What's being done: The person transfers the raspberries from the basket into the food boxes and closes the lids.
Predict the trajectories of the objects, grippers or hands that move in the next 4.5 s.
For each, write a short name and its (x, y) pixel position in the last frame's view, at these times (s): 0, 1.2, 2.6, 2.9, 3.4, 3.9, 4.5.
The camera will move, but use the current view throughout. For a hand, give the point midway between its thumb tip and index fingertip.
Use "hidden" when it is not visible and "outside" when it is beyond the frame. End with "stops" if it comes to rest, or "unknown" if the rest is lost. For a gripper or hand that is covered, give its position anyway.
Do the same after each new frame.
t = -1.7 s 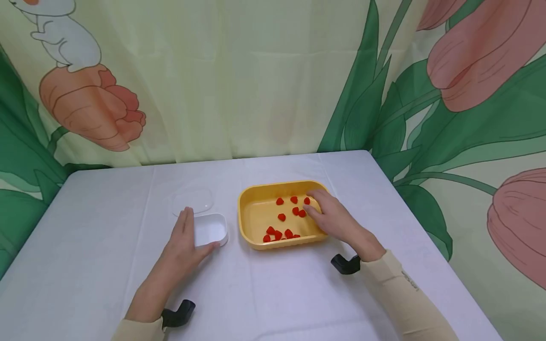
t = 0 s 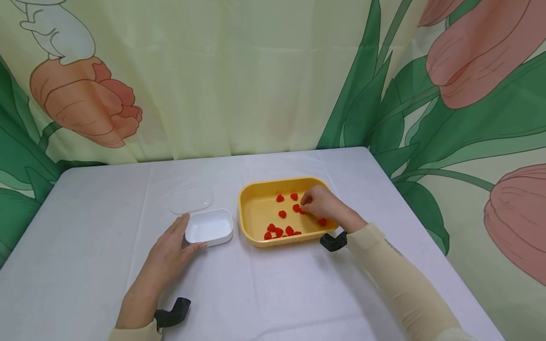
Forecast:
red raspberry: (302, 210) (301, 208) (281, 197) (272, 195) (255, 197) (239, 202) (218, 209)
right hand: (304, 208) (303, 210) (284, 195) (274, 196) (257, 197) (241, 201) (221, 210)

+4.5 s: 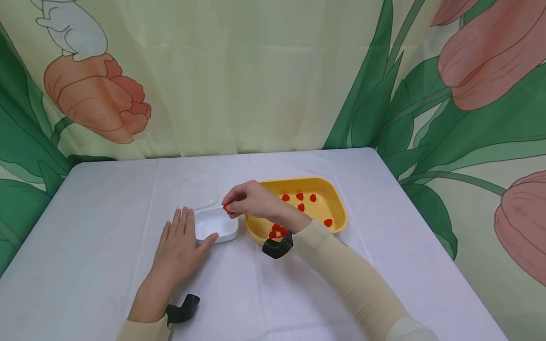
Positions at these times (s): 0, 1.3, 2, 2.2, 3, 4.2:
red raspberry: (225, 207) (213, 224) (212, 231) stops
right hand: (227, 208) (215, 224) (214, 227) (214, 225) (226, 204) (269, 196)

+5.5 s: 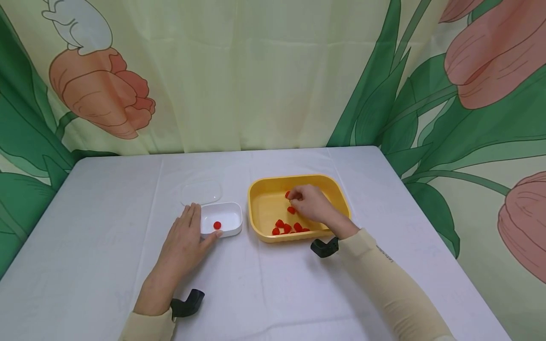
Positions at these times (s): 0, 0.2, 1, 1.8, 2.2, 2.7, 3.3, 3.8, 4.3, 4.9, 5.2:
red raspberry: (291, 210) (290, 208) (284, 211) (282, 210) (282, 207) (280, 205) (274, 203) (267, 200) (252, 198) (230, 202) (220, 204)
right hand: (292, 202) (291, 205) (288, 211) (283, 211) (283, 208) (281, 207) (276, 202) (270, 198) (254, 196) (231, 200) (222, 203)

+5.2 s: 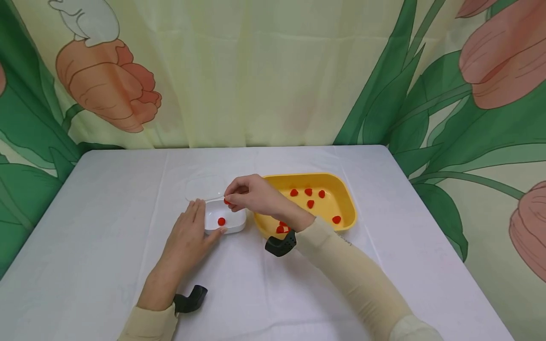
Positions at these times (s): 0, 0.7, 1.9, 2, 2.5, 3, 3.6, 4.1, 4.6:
red raspberry: (226, 201) (225, 210) (227, 225) stops
right hand: (228, 200) (225, 211) (230, 205) (232, 202) (250, 193) (270, 191) (290, 194) (303, 196) (316, 195)

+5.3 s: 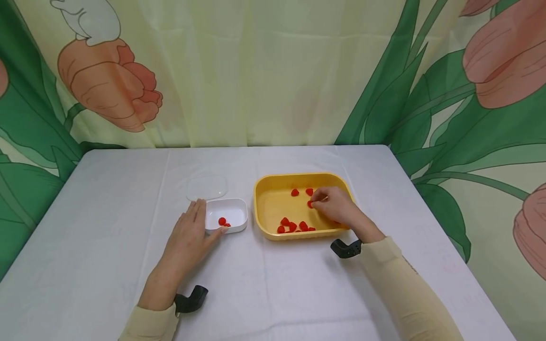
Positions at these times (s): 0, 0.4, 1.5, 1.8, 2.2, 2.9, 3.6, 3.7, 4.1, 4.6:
red raspberry: (311, 204) (309, 204) (308, 204) (307, 202) (303, 199) (293, 195) (278, 194) (276, 195) (269, 195) (253, 196)
right hand: (315, 204) (312, 203) (309, 206) (309, 204) (306, 201) (295, 198) (281, 196) (279, 196) (272, 196) (255, 197)

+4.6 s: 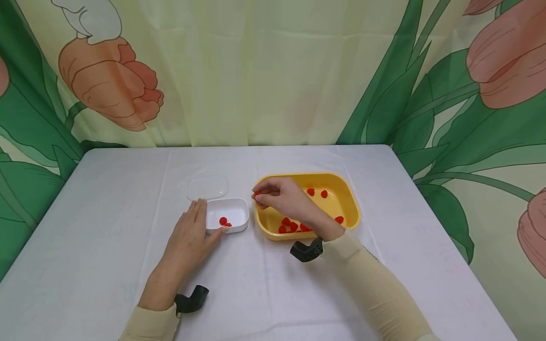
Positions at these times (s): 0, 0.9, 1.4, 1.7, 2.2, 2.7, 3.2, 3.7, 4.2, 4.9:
red raspberry: (254, 196) (239, 200) (233, 204) (229, 207) (225, 209) (221, 212) (212, 226) stops
right hand: (256, 197) (241, 202) (235, 205) (232, 207) (225, 209) (222, 211) (222, 212) (233, 203) (254, 192) (278, 203)

